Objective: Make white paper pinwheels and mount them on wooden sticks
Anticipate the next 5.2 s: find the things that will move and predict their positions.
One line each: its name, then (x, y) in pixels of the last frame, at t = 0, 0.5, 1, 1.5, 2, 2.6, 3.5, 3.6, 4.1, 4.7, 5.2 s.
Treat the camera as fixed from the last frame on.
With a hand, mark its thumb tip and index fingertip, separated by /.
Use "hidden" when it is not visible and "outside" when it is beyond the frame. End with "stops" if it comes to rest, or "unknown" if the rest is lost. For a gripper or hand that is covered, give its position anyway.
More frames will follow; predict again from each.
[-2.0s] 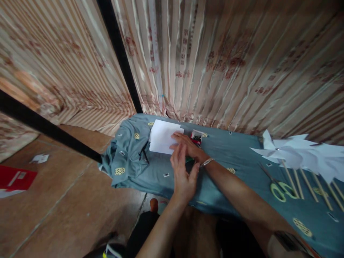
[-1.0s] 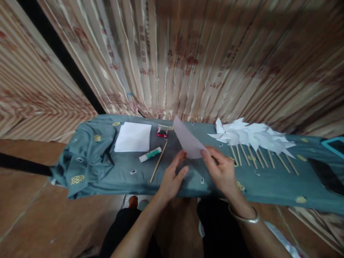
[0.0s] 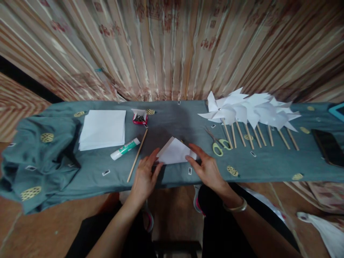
white square paper sheet: (175, 153) (172, 151) (172, 152) (172, 151) (175, 152) (174, 153) (171, 154) (173, 155) (179, 162) (172, 158) (170, 158)
left hand: (161, 163)/(159, 149) (160, 159)/(157, 145) (159, 158)/(159, 148) (185, 182)/(182, 162) (161, 180)/(161, 164) (158, 173)/(156, 157) (167, 171)/(173, 171) (168, 174)/(174, 173) (163, 177)/(171, 174) (160, 173)/(163, 165) (158, 171)/(160, 162)
right hand: (188, 157)/(188, 144) (186, 157)/(183, 148) (185, 156)/(182, 150) (183, 158)/(183, 150) (200, 158)/(196, 148) (192, 159)/(191, 154) (191, 173)/(179, 163) (194, 168)/(182, 158) (196, 171)/(188, 169) (187, 156)/(186, 156) (182, 152)/(182, 153)

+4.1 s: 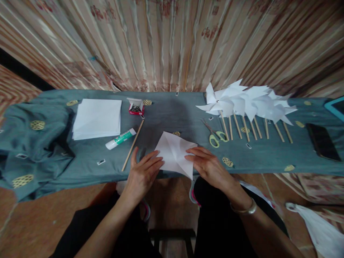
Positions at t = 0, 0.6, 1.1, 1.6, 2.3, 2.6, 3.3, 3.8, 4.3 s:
white square paper sheet: (175, 153) (168, 149) (166, 149) (166, 149) (169, 147) (169, 147) (170, 145) (171, 146) (174, 147)
left hand: (159, 167)/(166, 164) (155, 162)/(159, 155) (154, 161)/(156, 153) (156, 160)/(155, 155) (173, 160)/(169, 146) (173, 158)/(169, 145) (168, 154)/(169, 146) (169, 157)/(168, 146) (166, 158)/(167, 146)
right hand: (192, 162)/(184, 160) (183, 147)/(182, 147) (178, 143)/(178, 144) (178, 143)/(178, 145) (177, 143)/(178, 143) (178, 143)/(177, 144) (171, 151)/(177, 133) (171, 153)/(179, 134) (198, 143)/(196, 128)

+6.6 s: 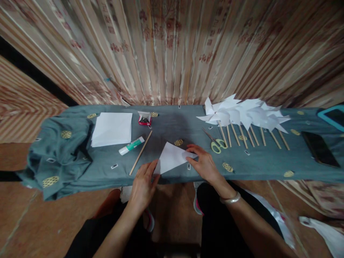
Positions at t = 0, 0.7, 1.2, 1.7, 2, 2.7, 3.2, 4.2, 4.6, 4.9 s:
white square paper sheet: (172, 156) (178, 151) (180, 148) (164, 135) (156, 135) (147, 129) (156, 131) stops
green-handled scissors: (215, 142) (215, 142) (214, 142) (203, 147) (195, 151) (183, 164) stops
left hand: (156, 173)/(158, 161) (166, 158)/(165, 154) (170, 150)/(167, 149) (152, 137)/(151, 136) (142, 137)/(141, 137) (133, 136)/(131, 135) (143, 136)/(140, 136) (145, 137)/(143, 139) stops
right hand: (188, 157)/(185, 153) (199, 151)/(194, 150) (216, 144)/(213, 137) (207, 152)/(204, 147) (200, 156)/(196, 148) (181, 175)/(172, 163) (179, 172)/(170, 164) (178, 170)/(170, 164) (176, 173)/(170, 165) (178, 175)/(171, 166)

